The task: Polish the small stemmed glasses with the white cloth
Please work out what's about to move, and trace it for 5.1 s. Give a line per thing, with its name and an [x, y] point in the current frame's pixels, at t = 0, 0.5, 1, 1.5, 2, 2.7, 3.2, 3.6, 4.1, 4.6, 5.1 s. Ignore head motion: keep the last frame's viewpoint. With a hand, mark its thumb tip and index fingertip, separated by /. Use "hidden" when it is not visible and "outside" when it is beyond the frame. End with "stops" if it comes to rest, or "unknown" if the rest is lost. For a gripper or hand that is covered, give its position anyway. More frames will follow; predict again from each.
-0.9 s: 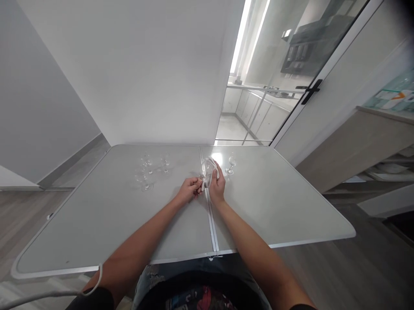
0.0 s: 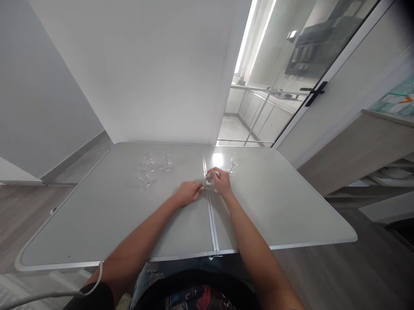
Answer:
white cloth: [212, 178] [205, 179] [195, 183] [196, 189] [199, 180] [199, 189] [196, 177] [213, 176] [202, 180] [197, 182] [196, 185]
small clear stemmed glass: [208, 182] [202, 172] [193, 170] [195, 174] [193, 174] [192, 176] [190, 174] [189, 174] [188, 176] [186, 176] [182, 174]
left hand: [202, 189]/[199, 193] [205, 182]/[202, 181] [196, 175]/[191, 164] [191, 171]/[196, 167] [194, 175]/[193, 166] [192, 173]/[195, 168] [194, 176]/[192, 165] [188, 172]/[186, 162] [196, 175]/[192, 173] [196, 175]/[192, 174] [193, 173]/[189, 172]
right hand: [211, 170]/[207, 174] [214, 168]/[209, 170] [198, 178]/[195, 173] [200, 179]/[194, 180] [195, 182]/[196, 180] [197, 180]/[195, 184] [199, 180]/[198, 173] [218, 170]/[215, 169] [210, 170]/[204, 168] [204, 173]/[199, 171] [202, 174]/[198, 174]

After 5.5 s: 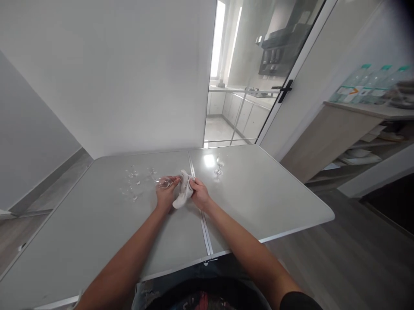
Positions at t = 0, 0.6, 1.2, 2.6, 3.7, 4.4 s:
white cloth: [184, 190] [183, 190] [185, 190] [238, 170] [234, 176] [247, 186]
small clear stemmed glass: [168, 183] [169, 182] [170, 182] [258, 159] [235, 165] [232, 167]
left hand: [180, 179]/[175, 179] [180, 179]/[175, 179] [179, 179]/[174, 179] [183, 180]/[187, 183] [188, 182]/[191, 190] [188, 183]/[191, 190]
right hand: [189, 180]/[185, 180] [189, 180]/[186, 182] [189, 180]/[187, 182] [237, 161]/[234, 161] [233, 170]/[233, 169] [245, 173]/[248, 175]

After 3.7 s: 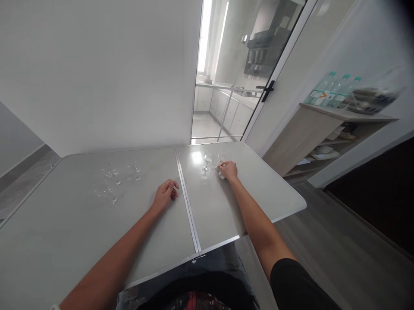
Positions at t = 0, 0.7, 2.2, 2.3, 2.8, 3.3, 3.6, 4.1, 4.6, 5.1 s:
white cloth: [221, 172] [233, 182] [180, 193] [185, 189] [178, 184] [171, 183] [173, 188] [170, 183] [172, 188] [171, 184]
small clear stemmed glass: [135, 172] [135, 172] [160, 180] [160, 177] [163, 178] [161, 177] stops
left hand: [175, 181]/[178, 188] [174, 181]/[178, 189] [157, 178]/[163, 171] [154, 176]/[159, 171] [162, 178]/[163, 172] [160, 177]/[166, 176] [159, 177]/[164, 174] [159, 177]/[163, 178] [159, 177]/[164, 173] [158, 177]/[161, 174]
right hand: [220, 167]/[220, 166] [231, 170]/[234, 171] [175, 180]/[175, 181] [187, 169]/[185, 169] [180, 177]/[181, 171] [174, 192]/[168, 171] [178, 181]/[176, 166] [176, 191]/[167, 171] [175, 185]/[175, 166] [174, 187]/[173, 167]

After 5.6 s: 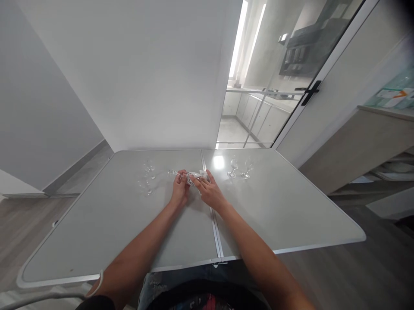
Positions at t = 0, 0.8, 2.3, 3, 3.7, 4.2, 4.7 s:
white cloth: [196, 179] [200, 188] [208, 180] [212, 173] [206, 174] [201, 174] [214, 182]
small clear stemmed glass: [184, 177] [190, 178] [186, 177] [205, 179] [205, 180] [199, 180] [209, 186]
left hand: [185, 175]/[186, 174] [190, 177]/[188, 173] [184, 174]/[183, 171] [190, 182]/[204, 176] [204, 185]/[205, 190] [198, 187]/[198, 189] [204, 195]/[203, 192]
right hand: [203, 188]/[190, 176] [204, 184]/[205, 166] [214, 177]/[213, 168] [216, 173]/[218, 166] unknown

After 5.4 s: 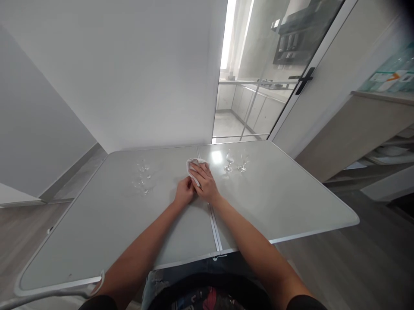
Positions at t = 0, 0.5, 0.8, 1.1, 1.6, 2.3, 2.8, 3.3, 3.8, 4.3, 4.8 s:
white cloth: [195, 170] [207, 177] [209, 177] [196, 175] [189, 179] [194, 181] [193, 183] stops
small clear stemmed glass: [195, 177] [203, 181] [205, 179] [195, 170] [189, 171] [187, 174] stops
left hand: [197, 182]/[195, 186] [201, 192]/[198, 191] [201, 188]/[201, 188] [198, 180]/[194, 176] [193, 178]/[191, 173] [188, 174]/[186, 167] [186, 175]/[185, 168] [181, 174]/[187, 168] stops
right hand: [195, 179]/[190, 171] [207, 172]/[203, 176] [214, 166]/[209, 170] [204, 169]/[199, 168] [189, 184]/[189, 173] [191, 183]/[192, 179] [192, 184]/[191, 180] [192, 182]/[191, 185] [191, 183]/[190, 183] stops

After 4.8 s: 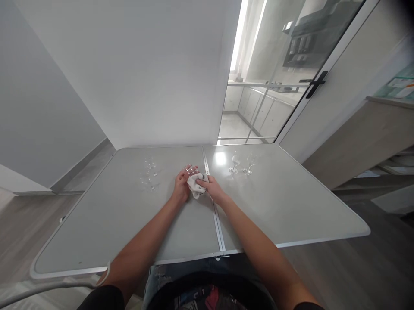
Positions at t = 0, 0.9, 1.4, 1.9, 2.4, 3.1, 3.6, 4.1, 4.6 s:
white cloth: [197, 184] [209, 174] [205, 172] [207, 175] [213, 177] [208, 179] [280, 168] [276, 174] [272, 179]
small clear stemmed glass: [250, 164] [250, 164] [250, 164] [250, 164] [250, 164] [250, 164] [306, 159] [283, 162] [265, 164]
left hand: [189, 172]/[191, 166] [191, 174]/[182, 166] [192, 173]/[180, 166] [195, 174]/[183, 166] [194, 174]/[182, 166] [205, 184]/[194, 168] [199, 176]/[201, 177] [197, 175]/[201, 179] [198, 175]/[203, 180]
right hand: [197, 180]/[197, 180] [212, 170]/[211, 168] [208, 172]/[208, 169] [209, 172]/[208, 169] [213, 175]/[212, 170] [207, 181]/[204, 177] [280, 159]/[278, 160] unknown

